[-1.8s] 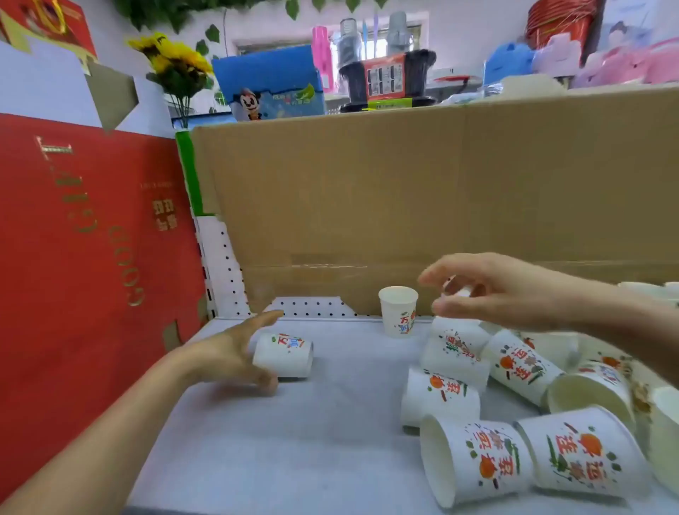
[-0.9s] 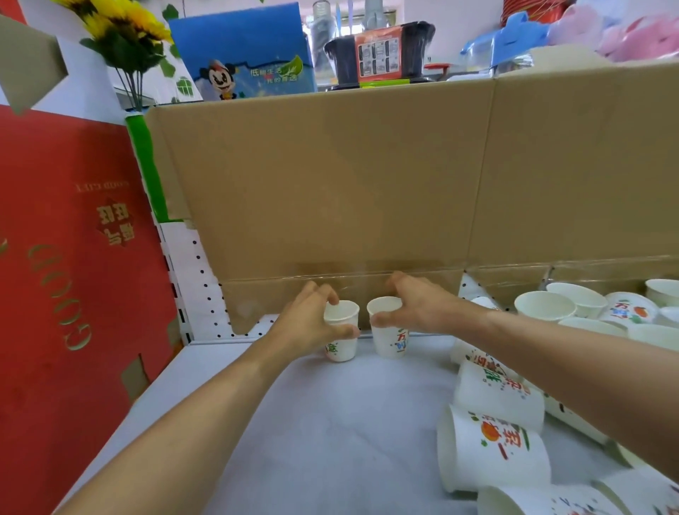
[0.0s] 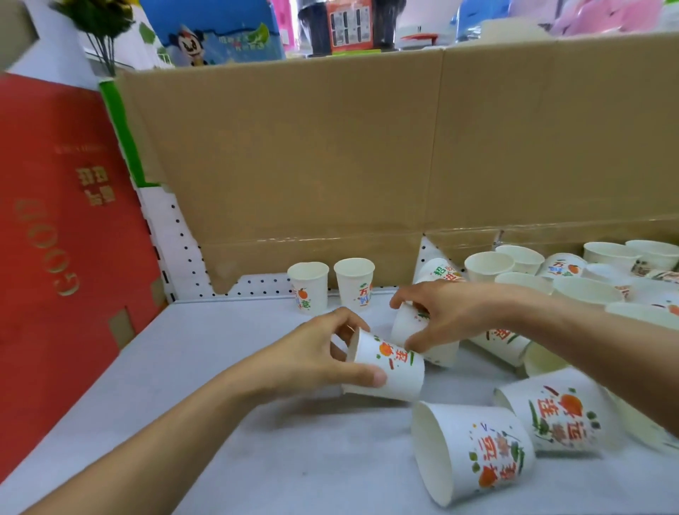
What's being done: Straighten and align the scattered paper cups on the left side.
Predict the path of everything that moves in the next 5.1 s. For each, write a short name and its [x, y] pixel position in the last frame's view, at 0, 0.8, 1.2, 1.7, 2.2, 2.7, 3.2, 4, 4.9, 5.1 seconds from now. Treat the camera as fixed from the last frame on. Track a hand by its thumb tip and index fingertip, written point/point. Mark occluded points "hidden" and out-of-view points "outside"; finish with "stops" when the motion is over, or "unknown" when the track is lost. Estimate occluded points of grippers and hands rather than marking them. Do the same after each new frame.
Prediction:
white printed paper cup: [385, 366] [313, 316] [311, 303] stops
white printed paper cup: [424, 332] [367, 312] [367, 300] stops
white printed paper cup: [472, 449] [472, 449] [472, 449] [349, 365] [305, 355] [296, 351] stops
white printed paper cup: [557, 411] [557, 411] [557, 411] [517, 372] [373, 348] [362, 341] stops
white printed paper cup: [503, 342] [503, 342] [503, 342] [503, 342] [503, 342] [503, 342] [485, 349] [460, 419] [261, 419] [246, 426]
white printed paper cup: hidden hidden hidden hidden [556, 427] [556, 427] [575, 433] [566, 427] [354, 425] [350, 432]
left hand: [386, 379]/[374, 336] [335, 307]/[307, 264] outside/[453, 368] [388, 397]/[333, 347] [324, 353]/[298, 294] [459, 410]/[440, 330] [494, 362]/[506, 320] [485, 426]/[431, 375] [308, 443]/[257, 381] [300, 469]/[226, 350]
right hand: [403, 347]/[387, 303] [377, 320]/[375, 277] [593, 474]/[510, 355] [560, 423]/[541, 347] [361, 360]/[353, 286] [483, 350]/[472, 283] [544, 440]/[508, 336] [540, 457]/[531, 347] [330, 465]/[346, 357] [337, 475]/[358, 341]

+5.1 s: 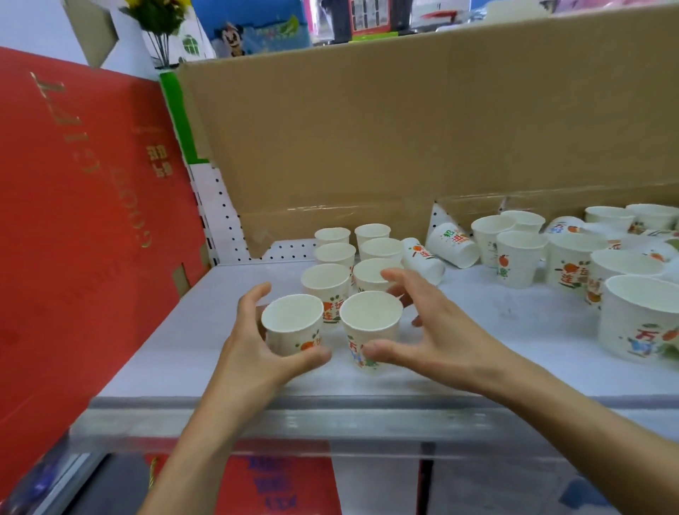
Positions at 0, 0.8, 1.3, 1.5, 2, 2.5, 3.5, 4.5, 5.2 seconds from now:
white printed paper cup: [294, 327] [329, 332] stops
white printed paper cup: [422, 261] [426, 267] [433, 245] [427, 238] [448, 229] stops
white printed paper cup: [453, 244] [458, 242] [464, 234] [465, 235] [472, 226] stops
white printed paper cup: [519, 258] [519, 258] [519, 258] [519, 258] [519, 258] [478, 260] hidden [452, 244] [452, 244]
white printed paper cup: [491, 238] [491, 238] [491, 238] [491, 238] [491, 238] [506, 241] [500, 243] stops
white printed paper cup: [640, 317] [640, 317] [640, 317] [640, 317] [640, 317] [640, 317] [640, 317] [474, 289] [469, 275]
white printed paper cup: [620, 271] [620, 271] [620, 271] [620, 271] [620, 271] [620, 271] [620, 271] [644, 283] [554, 290]
left hand: [334, 357]/[275, 279] [448, 254]/[421, 232] [428, 226]/[435, 226] [416, 226]/[423, 226] [485, 221]/[477, 219] [470, 253]/[473, 254] [557, 204]/[538, 196] [517, 268]/[466, 241] [507, 255]/[484, 222]
right hand: [362, 350]/[377, 269] [456, 257]/[430, 221] [460, 220]/[457, 221] [460, 223]/[460, 226] [514, 194]/[493, 199] [517, 230]/[516, 232] [549, 233]/[525, 220] [606, 273]/[590, 217] [523, 294]/[494, 233]

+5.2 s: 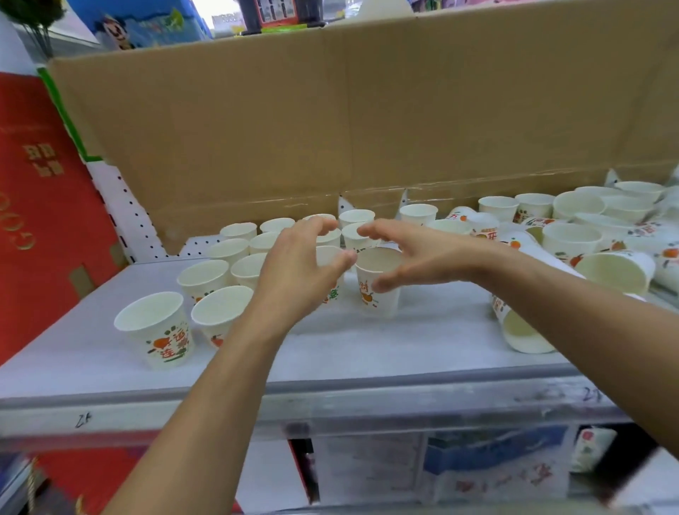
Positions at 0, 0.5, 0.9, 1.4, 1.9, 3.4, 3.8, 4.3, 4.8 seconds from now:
white printed paper cup: [379, 280] [376, 264] stops
white printed paper cup: [449, 228] [449, 228] [449, 228] [449, 228] [449, 228] [449, 228] [449, 228] [449, 228] [443, 241]
white printed paper cup: [522, 324] [522, 324] [521, 312] [428, 308] [423, 317] [315, 327] stops
white printed paper cup: [590, 319] [590, 319] [578, 315] [498, 298] [493, 304] [382, 313] [378, 319] [370, 312] [370, 312]
white printed paper cup: hidden [506, 257] [506, 257] hidden hidden [466, 280] [447, 306] [436, 308] [436, 308]
left hand: [352, 248]/[339, 217] [404, 264]/[401, 247] [517, 300]/[535, 274] [413, 276]/[432, 267] [466, 302]/[431, 267] [427, 305]/[418, 251] [413, 320]/[407, 270] [436, 221]/[435, 206] [411, 216]/[413, 214]
right hand: [369, 284]/[356, 227] [526, 258]/[505, 225] [606, 333]/[565, 270] [514, 320]/[516, 250] [491, 304]/[488, 242] [443, 257]/[478, 239] [440, 312]/[462, 281] [488, 225]/[484, 215] [432, 241]/[423, 216]

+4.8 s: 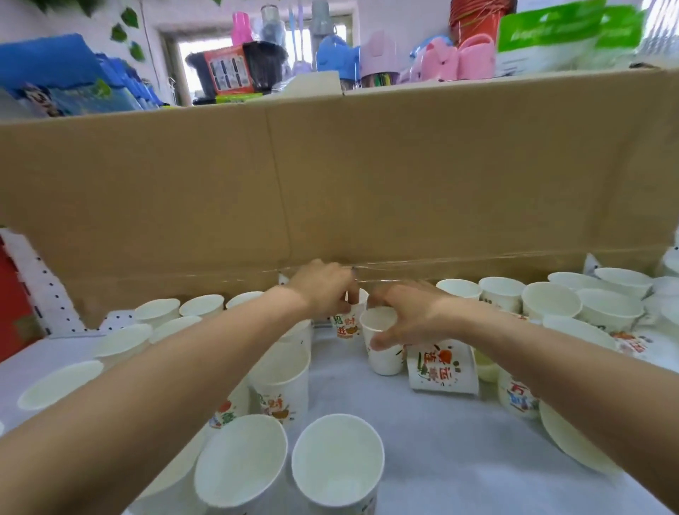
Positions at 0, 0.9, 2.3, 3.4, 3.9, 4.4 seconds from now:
white printed paper cup: [383, 340] [378, 328] hidden [383, 300] stops
white printed paper cup: [442, 366] [442, 366] [375, 311] [364, 352] stops
white printed paper cup: [405, 322] [408, 318] [419, 278] [411, 353] [416, 346] [416, 346]
white printed paper cup: [457, 336] [457, 336] [457, 336] [457, 336] [461, 344] [441, 265]
left hand: [351, 304]/[357, 299] [367, 324]/[375, 320] [390, 327]/[380, 270] [419, 328]/[411, 289] [487, 340]/[472, 306] [433, 280]/[408, 257]
right hand: [368, 342]/[365, 304] [421, 320]/[393, 315] [415, 292]/[418, 262] [468, 272]/[461, 256] [476, 298]/[450, 268] [452, 266]/[444, 240]

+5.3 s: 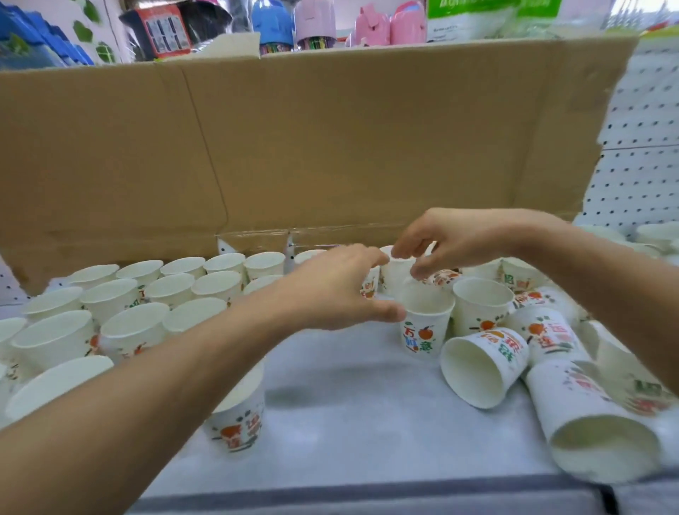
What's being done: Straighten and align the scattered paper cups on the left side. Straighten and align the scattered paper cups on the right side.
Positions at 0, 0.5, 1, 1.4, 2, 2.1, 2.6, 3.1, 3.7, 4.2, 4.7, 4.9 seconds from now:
white printed paper cup: [425, 317] [423, 329] [285, 332] [267, 335] [269, 343] [269, 345] [271, 354] [271, 354] [271, 354] hidden hidden hidden
white printed paper cup: [485, 365] [476, 366] [378, 329] [326, 340] [329, 351] [331, 349] [337, 338] stops
white printed paper cup: [589, 419] [589, 419] [589, 419] [589, 419] [589, 419] [589, 419] [589, 419] [511, 344] [337, 392] [295, 400] stops
white printed paper cup: hidden hidden [653, 367] [653, 367] [653, 367] [653, 367] [653, 367] [649, 338] [434, 385] [403, 388] stops
white printed paper cup: hidden hidden hidden [400, 310] [400, 310] [400, 310] [400, 310] [400, 310] [400, 310] [400, 310] [402, 309] [398, 291]
left hand: [407, 308]/[391, 254] [454, 329]/[434, 300] [304, 332]/[305, 282] [285, 350]/[280, 296] [337, 336]/[344, 329] [343, 330]/[349, 322] outside/[593, 353] [611, 377]/[542, 302] [349, 429]/[394, 351] [416, 341]/[414, 295] [397, 297]/[392, 281] [387, 264]/[392, 265]
right hand: [409, 273]/[389, 254] [506, 400]/[450, 318] [369, 354]/[360, 275] [305, 356]/[327, 288] [416, 357]/[424, 296] [482, 359]/[488, 302] [642, 335]/[659, 285] [630, 329]/[639, 269] [429, 397]/[408, 317] [493, 298]/[475, 256] [489, 307]/[463, 259] [488, 317]/[461, 259]

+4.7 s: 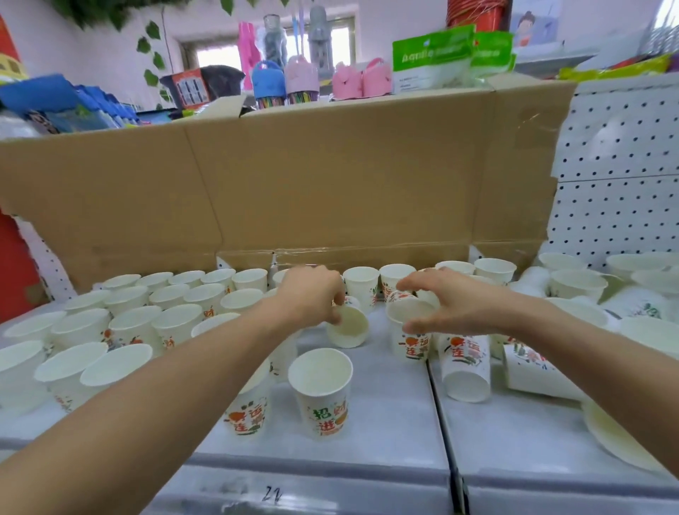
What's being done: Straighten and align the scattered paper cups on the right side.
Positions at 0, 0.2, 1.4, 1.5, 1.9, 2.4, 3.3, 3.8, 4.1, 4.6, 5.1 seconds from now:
white printed paper cup: [325, 291] [325, 291] [325, 291] [327, 290] [312, 282] [293, 272] hidden hidden hidden hidden hidden
white printed paper cup: [347, 323] [345, 307] [311, 328] stops
white printed paper cup: [411, 328] [412, 327] [358, 342] stops
white printed paper cup: [375, 309] [375, 309] [375, 309] [375, 309] [375, 309] [391, 304] [343, 300] [347, 296] stops
white printed paper cup: hidden hidden [427, 297] [427, 297] [427, 297] [437, 289] [383, 299] stops
white printed paper cup: [465, 366] [465, 366] [465, 366] [465, 366] [465, 366] [465, 366] [465, 366] [465, 366] [465, 366] [463, 351] [457, 363]
white printed paper cup: hidden hidden [460, 321] [460, 321] [460, 321] [460, 321] [460, 321] [460, 321] [459, 320] [457, 318] [445, 311]
left hand: [342, 312]/[342, 298] [335, 283]/[343, 284] [324, 285]/[328, 278] [325, 288]/[330, 282] [351, 305]/[385, 285] [383, 298]/[403, 296] [360, 296]/[352, 293] [402, 280]/[397, 281] [486, 315]/[448, 296] [478, 359]/[430, 326] [477, 378]/[423, 327]
right hand: [401, 324]/[393, 281] [401, 333]/[393, 281] [392, 290]/[369, 274] [382, 297]/[371, 283] [397, 277]/[384, 273] [423, 269]/[417, 274] [378, 298]/[385, 296] [457, 277]/[444, 273] [496, 309]/[478, 298] [487, 338]/[446, 304] [452, 340]/[438, 291]

